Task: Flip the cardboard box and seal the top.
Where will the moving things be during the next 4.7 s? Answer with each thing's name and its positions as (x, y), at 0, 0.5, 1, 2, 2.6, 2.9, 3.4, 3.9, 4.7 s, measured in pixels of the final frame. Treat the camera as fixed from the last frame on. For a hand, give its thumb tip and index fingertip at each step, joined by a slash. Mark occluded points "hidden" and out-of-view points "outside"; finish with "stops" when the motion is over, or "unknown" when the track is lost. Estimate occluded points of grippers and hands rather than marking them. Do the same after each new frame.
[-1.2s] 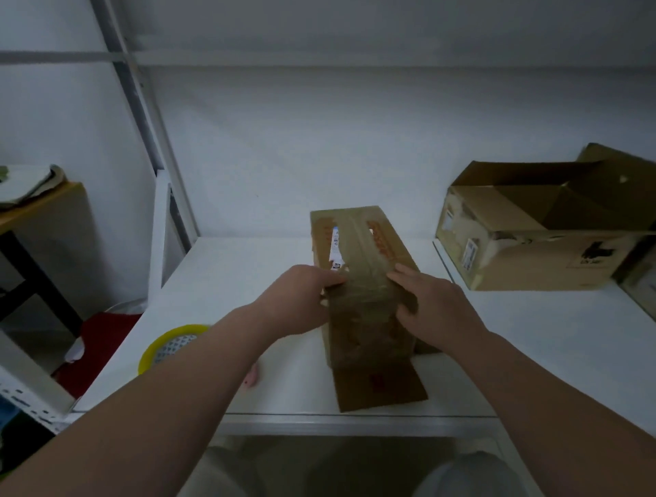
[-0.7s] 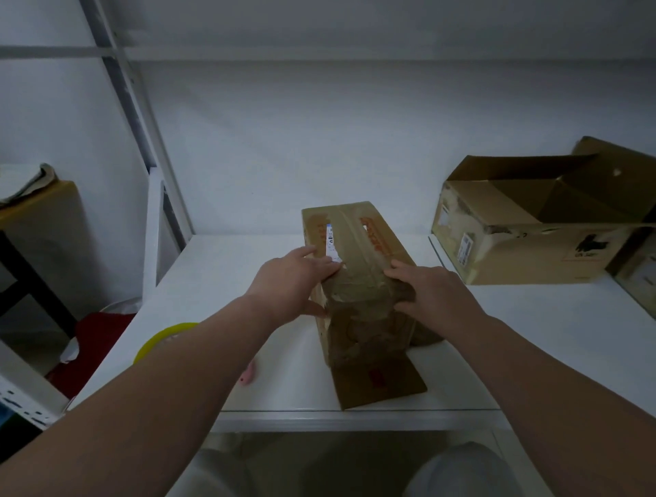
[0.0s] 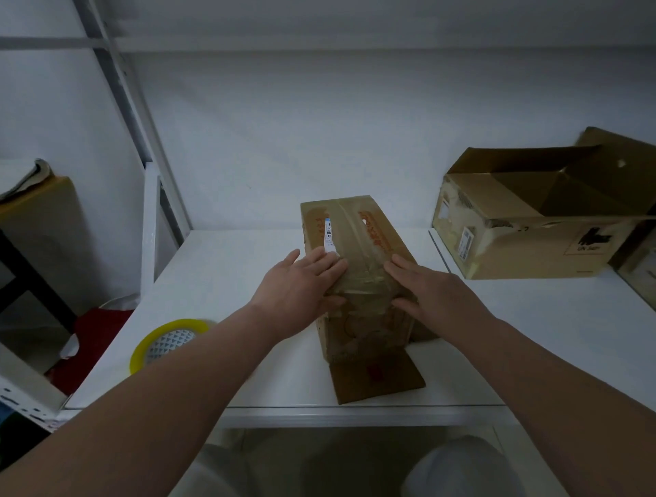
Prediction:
small brown cardboard box with red print: (360, 281) (360, 281) (360, 281) (360, 281) (380, 267) (381, 261) (354, 280) (451, 308) (564, 349)
left hand: (346, 291)/(350, 250) (340, 290)/(353, 261) (383, 274)/(378, 252) (336, 290)/(351, 261) (332, 309)/(332, 339) (331, 281)/(351, 304) (352, 243)/(365, 237) (385, 326)/(424, 336) (470, 371)/(490, 380)
right hand: (392, 304)/(383, 260) (404, 311)/(403, 270) (398, 258)/(398, 252) (402, 279)/(386, 253) (453, 267)/(435, 258) (446, 263)/(444, 279) (459, 292)/(486, 280) (523, 341)/(513, 315) (643, 431)/(634, 429)

